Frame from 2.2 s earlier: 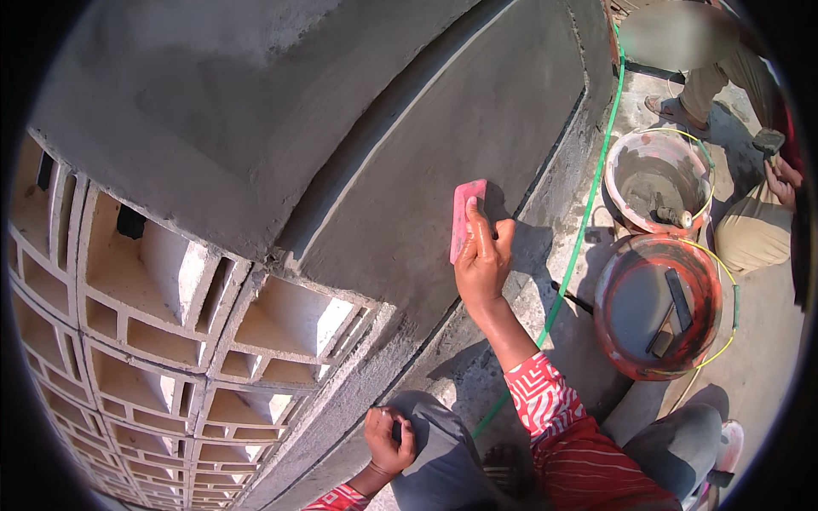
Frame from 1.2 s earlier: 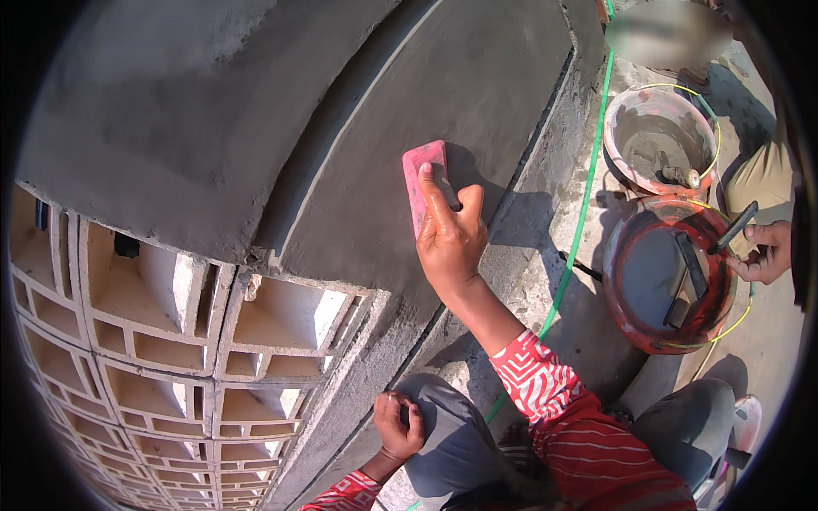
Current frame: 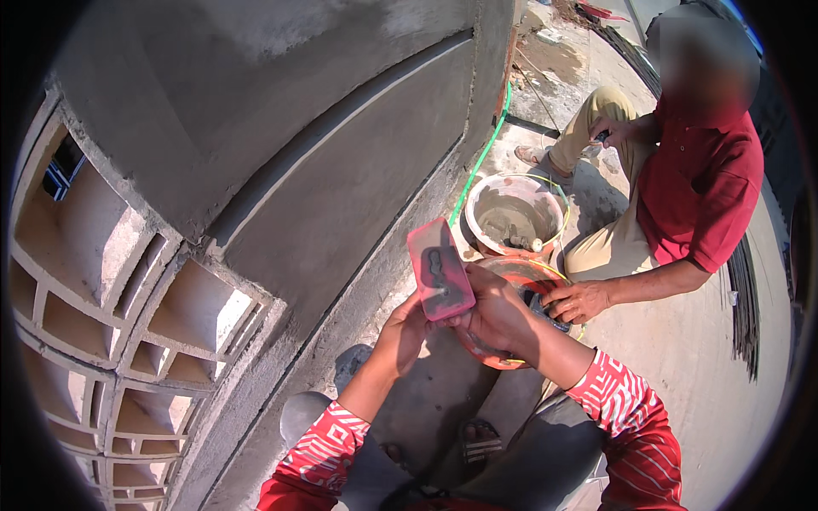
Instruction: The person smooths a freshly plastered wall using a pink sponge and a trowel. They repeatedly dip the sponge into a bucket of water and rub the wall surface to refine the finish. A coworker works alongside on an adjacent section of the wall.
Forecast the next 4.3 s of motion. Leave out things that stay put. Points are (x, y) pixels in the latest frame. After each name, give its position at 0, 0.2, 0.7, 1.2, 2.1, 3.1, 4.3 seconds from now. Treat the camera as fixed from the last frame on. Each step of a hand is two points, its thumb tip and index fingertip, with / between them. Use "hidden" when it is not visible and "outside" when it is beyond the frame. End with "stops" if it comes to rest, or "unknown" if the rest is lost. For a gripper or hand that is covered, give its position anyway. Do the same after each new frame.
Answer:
pink sponge float with handle: (440, 270) (455, 275) (417, 282) (409, 302) (405, 304) (477, 239) (492, 218)
metal trowel with pale handle: (525, 240) (525, 240) (520, 240) (506, 240) (520, 236) (543, 235) (559, 255)
left hand: (424, 302)/(443, 292) (432, 297)/(453, 278) (401, 289)/(413, 276) (393, 305)/(403, 293) (389, 305)/(400, 294) (465, 246)/(472, 237) (485, 227)/(494, 217)
right hand: (460, 271)/(443, 272) (464, 280)/(447, 287) (517, 237)/(530, 232) (510, 247)/(521, 246) (518, 236)/(534, 241) (572, 273)/(567, 267) (582, 302)/(587, 284)

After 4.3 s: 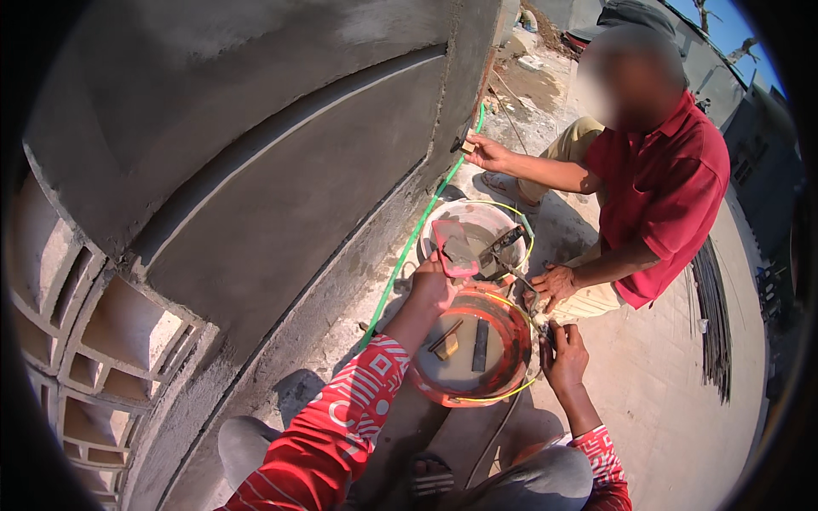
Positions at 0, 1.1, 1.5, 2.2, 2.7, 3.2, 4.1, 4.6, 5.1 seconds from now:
pink sponge float with handle: (455, 248) (350, 308) (388, 280) (381, 214) (288, 265) (235, 271) (249, 289) (308, 215) (327, 189)
metal trowel with pale handle: (524, 291) (490, 278) stops
left hand: (447, 257)/(457, 247) (329, 336)/(342, 324) (299, 354)/(314, 365) (273, 350)/(294, 357) (269, 352)/(292, 353) (260, 360)/(276, 355) (331, 463)/(305, 445) (340, 454)/(313, 436) (342, 450)/(314, 428)
right hand: (547, 341)/(554, 322) (370, 330)/(338, 304) (377, 303)/(371, 276) (373, 224)/(382, 212) (305, 278)/(312, 251) (267, 286)/(276, 258) (266, 310)/(271, 289) (328, 244)/(339, 219) (341, 213)/(350, 187)

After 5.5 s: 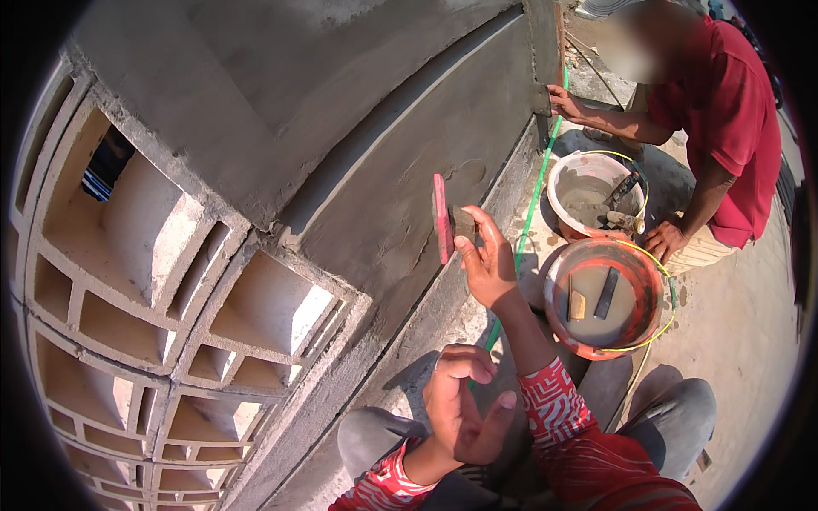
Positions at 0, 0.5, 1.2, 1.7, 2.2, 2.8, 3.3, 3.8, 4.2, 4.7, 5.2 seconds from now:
pink sponge float with handle: (442, 218) (461, 205) (497, 166) (490, 186) (467, 192) (499, 149) (482, 137) (495, 134) (424, 257) (455, 246) (416, 278)
left hand: (509, 391)/(485, 374) (509, 397)/(489, 378) (514, 394)/(489, 381) (507, 387)/(484, 369) (511, 384)/(490, 360) (523, 381)/(502, 359) (525, 386)/(509, 360) (532, 389)/(514, 364) (535, 388)/(518, 363) (538, 407)/(519, 381) (532, 406)/(513, 381)
right hand: (452, 242)/(452, 216) (463, 237)/(475, 211) (502, 182)/(508, 162) (490, 206)/(494, 184) (477, 204)/(476, 181) (503, 166)/(509, 149) (487, 165)/(492, 144) (502, 157)/(506, 137) (446, 262)/(443, 241) (455, 272)/(462, 250) (426, 296)/(429, 273)

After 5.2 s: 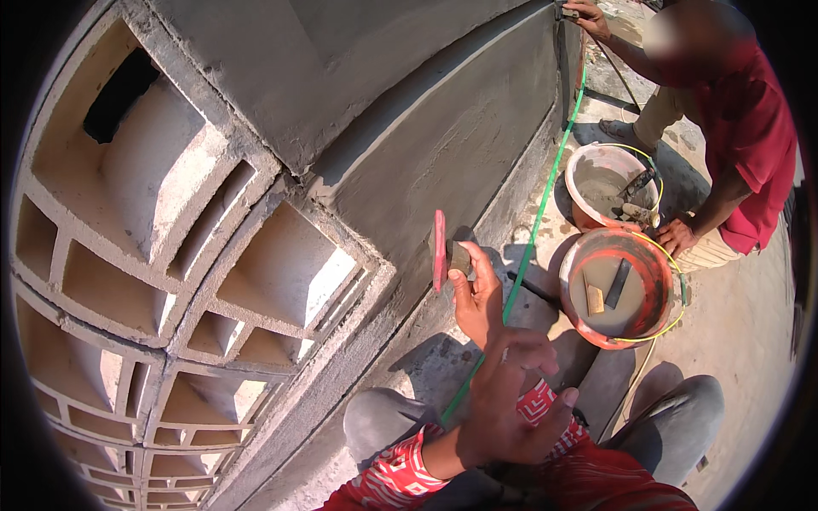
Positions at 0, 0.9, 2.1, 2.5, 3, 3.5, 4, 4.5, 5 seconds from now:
pink sponge float with handle: (441, 250) (444, 257) (539, 165) (520, 149) (530, 160) (473, 202) (436, 268) (418, 278) (416, 273)
left hand: (571, 386)/(557, 357) (572, 392)/(559, 362) (587, 384)/(575, 358) (580, 377)/(569, 351) (581, 372)/(572, 347) (580, 368)/(572, 341) (578, 374)/(570, 345) (582, 380)/(571, 353) (584, 386)/(573, 362)
right hand: (450, 270)/(455, 247) (457, 268)/(452, 249) (544, 169)/(540, 157) (527, 159)/(534, 148) (527, 175)/(533, 162) (487, 210)/(490, 189) (466, 252)/(461, 232) (446, 265)/(442, 243) (444, 263)/(433, 243)

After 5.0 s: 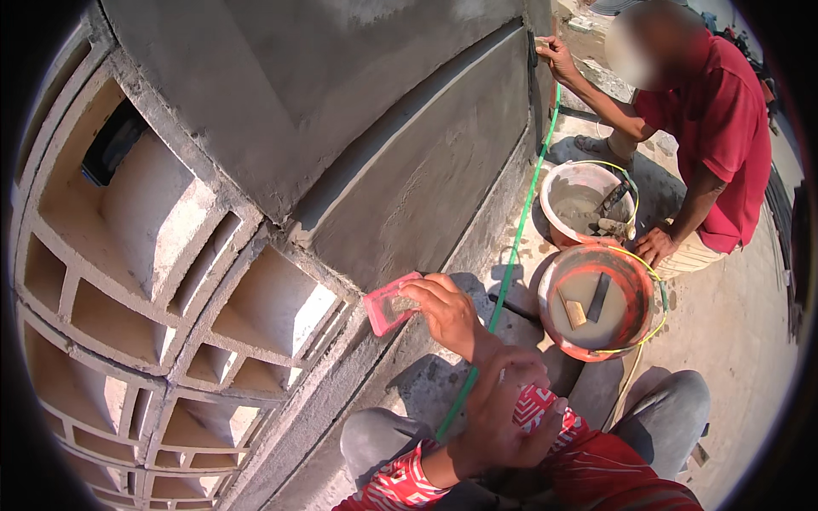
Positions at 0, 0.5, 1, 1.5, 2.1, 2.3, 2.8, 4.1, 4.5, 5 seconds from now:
pink sponge float with handle: (395, 303) (399, 312) (374, 353) (377, 346) (407, 317) (488, 275) (580, 319) (601, 290) (498, 203) (456, 192)
left hand: (558, 401)/(543, 379) (557, 405)/(543, 387) (561, 408)/(549, 386) (565, 409)/(553, 387) (621, 456)/(619, 440) (628, 455)/(625, 443) (629, 466)/(640, 451) (615, 430)/(624, 413) (501, 341)/(484, 335) (385, 436)/(348, 417)
right hand: (421, 292)/(410, 274) (418, 309)/(415, 292) (400, 344)/(403, 326) (393, 349)/(396, 328) (416, 332)/(398, 302) (501, 285)/(483, 256) (592, 323)/(587, 307) (596, 278)/(597, 275) (505, 203)/(509, 187) (465, 204)/(471, 187)

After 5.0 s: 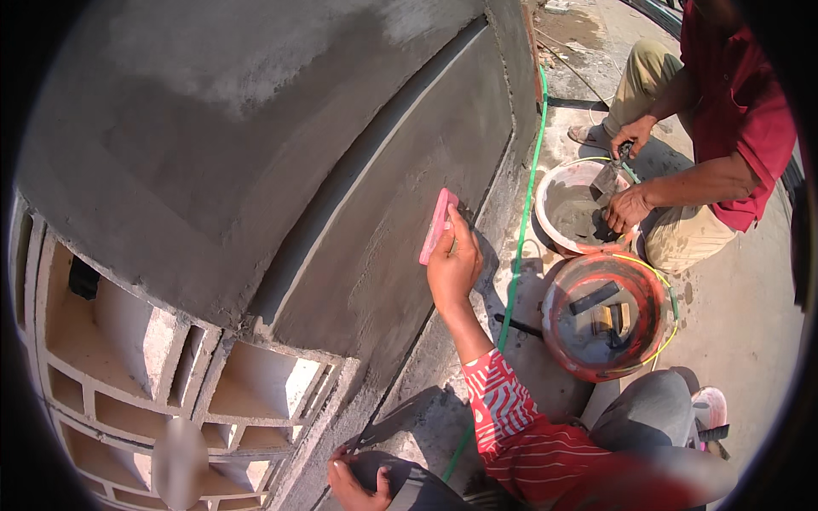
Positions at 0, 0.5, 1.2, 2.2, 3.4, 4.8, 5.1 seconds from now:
pink sponge float with handle: (438, 226) (461, 222) (452, 183) (422, 233) (413, 298) (431, 311) (579, 307)
left hand: (393, 473)/(358, 457) (370, 500)/(331, 483) (381, 486)/(348, 470) (374, 495)/(341, 480) (370, 497)/(336, 481) (382, 485)/(346, 469) (401, 482)/(369, 468)
right hand: (450, 237)/(454, 217) (466, 230)/(469, 209) (453, 209)/(453, 184) (428, 254)/(427, 225) (425, 295)/(424, 271) (441, 321)/(439, 301) (601, 300)/(607, 293)

